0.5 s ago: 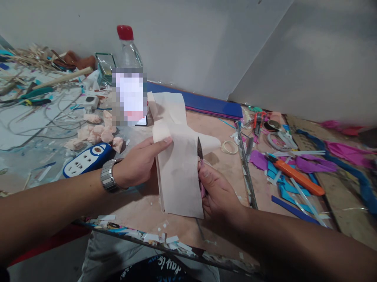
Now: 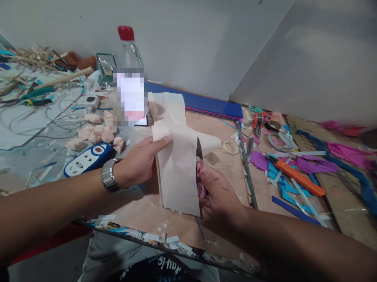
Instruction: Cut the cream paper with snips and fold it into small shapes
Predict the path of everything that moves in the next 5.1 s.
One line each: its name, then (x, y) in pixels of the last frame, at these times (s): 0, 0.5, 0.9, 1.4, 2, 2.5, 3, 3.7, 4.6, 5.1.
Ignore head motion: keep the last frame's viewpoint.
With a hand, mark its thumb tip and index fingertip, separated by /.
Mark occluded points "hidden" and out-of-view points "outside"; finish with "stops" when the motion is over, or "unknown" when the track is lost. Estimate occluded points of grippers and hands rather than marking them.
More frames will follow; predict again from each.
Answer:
left hand: (176, 136)/(181, 135) (176, 137)/(181, 137) (173, 127)/(182, 135) (173, 132)/(178, 133) (174, 135)/(181, 138) (172, 132)/(180, 133) (173, 131)/(180, 135) (172, 132)/(181, 135) (173, 133)/(181, 134) (175, 135)/(181, 137)
right hand: (197, 166)/(190, 174) (196, 165)/(185, 167) (194, 168)/(189, 176) (198, 167)/(191, 179) (199, 167)/(189, 168) (201, 168)/(193, 178) (198, 168)/(188, 173) (198, 168)/(191, 176) (199, 167)/(195, 181) (201, 166)/(197, 183)

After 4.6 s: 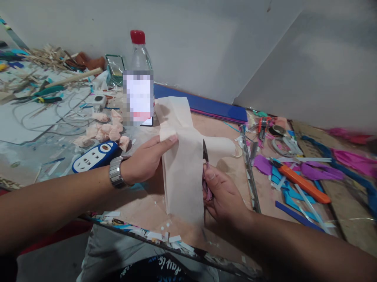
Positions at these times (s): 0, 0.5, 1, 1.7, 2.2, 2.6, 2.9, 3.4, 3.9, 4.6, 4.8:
right hand: (205, 169)/(200, 182) (207, 168)/(201, 184) (204, 170)/(196, 177) (203, 168)/(190, 171) (202, 168)/(190, 167) (202, 168)/(192, 167) (201, 168)/(191, 167) (202, 168)/(191, 168) (202, 169)/(196, 177) (203, 169)/(192, 167) (205, 167)/(194, 168)

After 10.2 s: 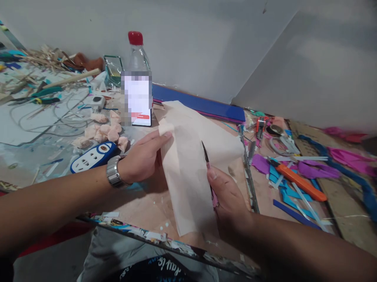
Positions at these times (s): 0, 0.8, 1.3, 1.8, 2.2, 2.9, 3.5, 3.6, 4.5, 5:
left hand: (176, 132)/(181, 130) (178, 144)/(182, 142) (179, 147)/(180, 148) unknown
right hand: (203, 169)/(191, 173) (208, 166)/(191, 167) (207, 166)/(194, 164) (207, 165)/(194, 168) (205, 167)/(189, 168) (206, 169)/(190, 169) (206, 169)/(190, 171) (206, 169)/(190, 171) (204, 169)/(190, 174) (203, 171)/(190, 176)

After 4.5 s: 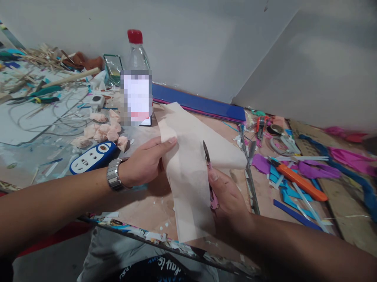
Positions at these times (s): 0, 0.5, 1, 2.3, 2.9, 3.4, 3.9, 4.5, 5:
pink-handled snips: (209, 166) (209, 167) (203, 172) (209, 167) stops
left hand: (180, 137)/(188, 139) (180, 137)/(189, 138) (176, 134)/(186, 137) (180, 137)/(189, 137) (173, 127)/(189, 133) (175, 132)/(183, 130) (176, 132)/(184, 132) (179, 139)/(184, 127) (181, 138)/(166, 109)
right hand: (204, 169)/(190, 174) (203, 171)/(190, 176) (201, 178)/(194, 193) (206, 172)/(199, 192) (205, 174)/(202, 199) (206, 171)/(190, 182) (206, 171)/(188, 181) (202, 172)/(187, 175) (203, 172)/(188, 173)

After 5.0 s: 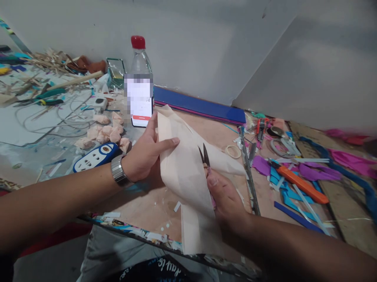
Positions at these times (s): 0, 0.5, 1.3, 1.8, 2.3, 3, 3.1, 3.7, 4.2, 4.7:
pink-handled snips: (207, 168) (203, 170) (201, 170) (199, 175) (200, 173) stops
left hand: (182, 140)/(167, 112) (183, 156)/(183, 122) (178, 154)/(184, 124) (177, 155)/(184, 123) (178, 157)/(185, 125) (178, 161)/(187, 127) (178, 160)/(187, 126) stops
right hand: (203, 173)/(188, 174) (201, 176)/(188, 182) (199, 175)/(183, 180) (198, 182)/(197, 203) (200, 182)/(193, 196) (201, 180)/(198, 201) (201, 180)/(197, 199) stops

